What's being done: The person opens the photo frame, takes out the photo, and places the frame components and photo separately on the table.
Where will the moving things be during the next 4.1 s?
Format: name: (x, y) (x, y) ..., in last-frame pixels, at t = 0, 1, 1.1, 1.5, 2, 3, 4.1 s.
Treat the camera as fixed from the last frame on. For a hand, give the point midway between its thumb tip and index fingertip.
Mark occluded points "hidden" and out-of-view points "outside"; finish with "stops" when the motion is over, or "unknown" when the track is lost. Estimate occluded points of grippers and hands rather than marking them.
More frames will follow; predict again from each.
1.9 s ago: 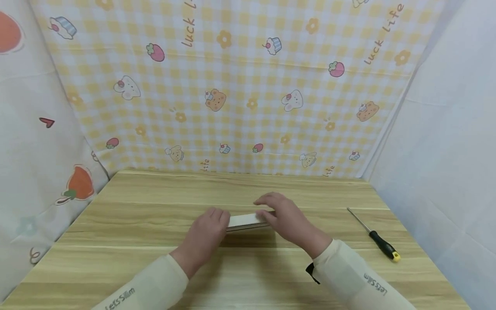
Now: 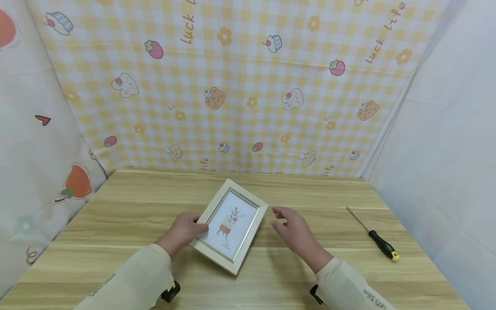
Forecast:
cream wooden photo frame: (230, 226) (227, 236) (227, 236) (227, 237) (227, 238) stops
photo print of a potted plant: (231, 224) (229, 234) (229, 234) (228, 235) (229, 237) stops
clear plastic pane: (231, 224) (229, 234) (229, 234) (228, 235) (229, 237) stops
left hand: (204, 230) (203, 240) (203, 242) (201, 244) (202, 244) (199, 234) (203, 240)
right hand: (270, 217) (264, 225) (264, 225) (263, 227) (262, 227) (258, 236) (252, 246)

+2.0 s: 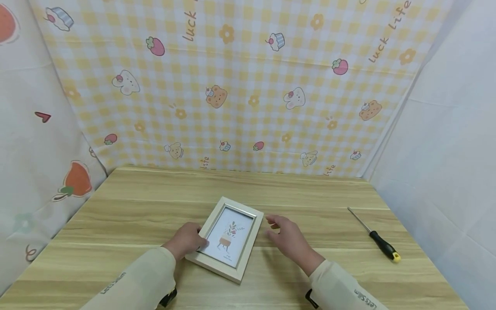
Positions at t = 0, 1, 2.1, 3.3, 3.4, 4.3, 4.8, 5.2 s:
cream wooden photo frame: (227, 238) (227, 240) (229, 241) (232, 242) (232, 242) (239, 244) stops
photo print of a potted plant: (229, 236) (228, 238) (230, 239) (233, 240) (233, 241) (239, 243) stops
clear plastic pane: (229, 236) (228, 238) (230, 239) (233, 240) (233, 241) (239, 243) stops
left hand: (202, 243) (200, 233) (204, 239) (206, 246) (206, 247) (212, 249) (213, 256) (215, 256)
right hand: (263, 227) (258, 235) (252, 246) (252, 253) (253, 253) (259, 252) (263, 251) (261, 260)

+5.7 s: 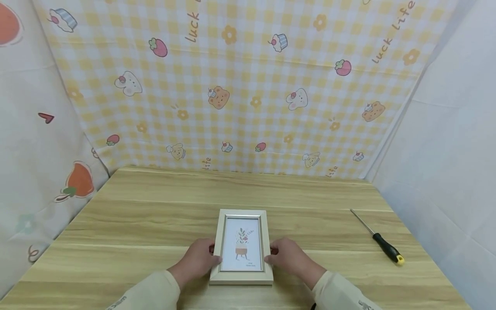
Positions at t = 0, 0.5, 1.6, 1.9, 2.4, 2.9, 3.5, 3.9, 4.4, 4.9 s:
cream wooden photo frame: (242, 246) (243, 245) (242, 220) (241, 212) (241, 199) (240, 193) stops
left hand: (218, 257) (219, 255) (217, 230) (216, 221) (216, 211) (216, 204) (218, 198) stops
right hand: (263, 262) (265, 260) (262, 235) (261, 226) (262, 212) (260, 204) (261, 199) stops

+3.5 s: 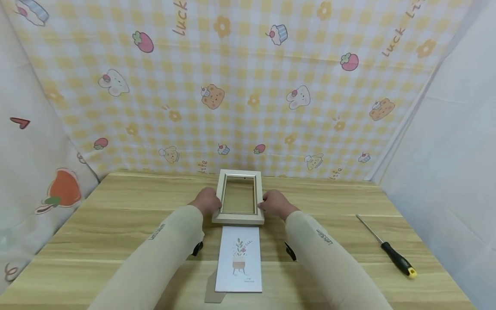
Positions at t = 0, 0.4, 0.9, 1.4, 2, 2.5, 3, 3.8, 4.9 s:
left hand: (214, 206) (215, 206) (215, 206) (215, 206) (216, 204) (207, 210) (206, 254) (217, 271) (221, 268)
right hand: (260, 207) (260, 207) (260, 205) (260, 205) (261, 205) (266, 216) (265, 256) (258, 276) (258, 272)

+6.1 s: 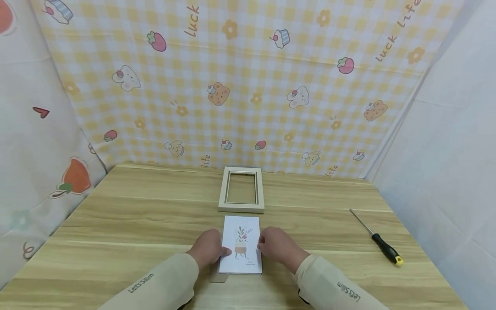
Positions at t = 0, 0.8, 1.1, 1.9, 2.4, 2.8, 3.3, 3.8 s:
left hand: (221, 253) (217, 250) (218, 249) (214, 250) (216, 249) (216, 249) (211, 247) (211, 247)
right hand: (256, 251) (256, 248) (256, 248) (255, 245) (252, 240) stops

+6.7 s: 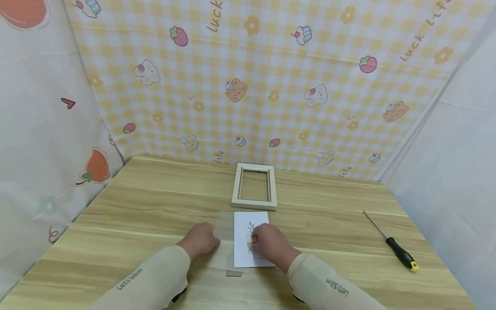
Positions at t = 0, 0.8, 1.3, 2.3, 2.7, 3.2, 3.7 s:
clear plastic pane: (233, 239) (231, 235) (230, 236) (217, 239) (213, 237) stops
left hand: (210, 245) (209, 241) (208, 242) (196, 235) (192, 238) (191, 237) (202, 236)
right hand: (252, 249) (250, 243) (247, 244) (234, 241) (230, 242) (229, 242) (244, 228)

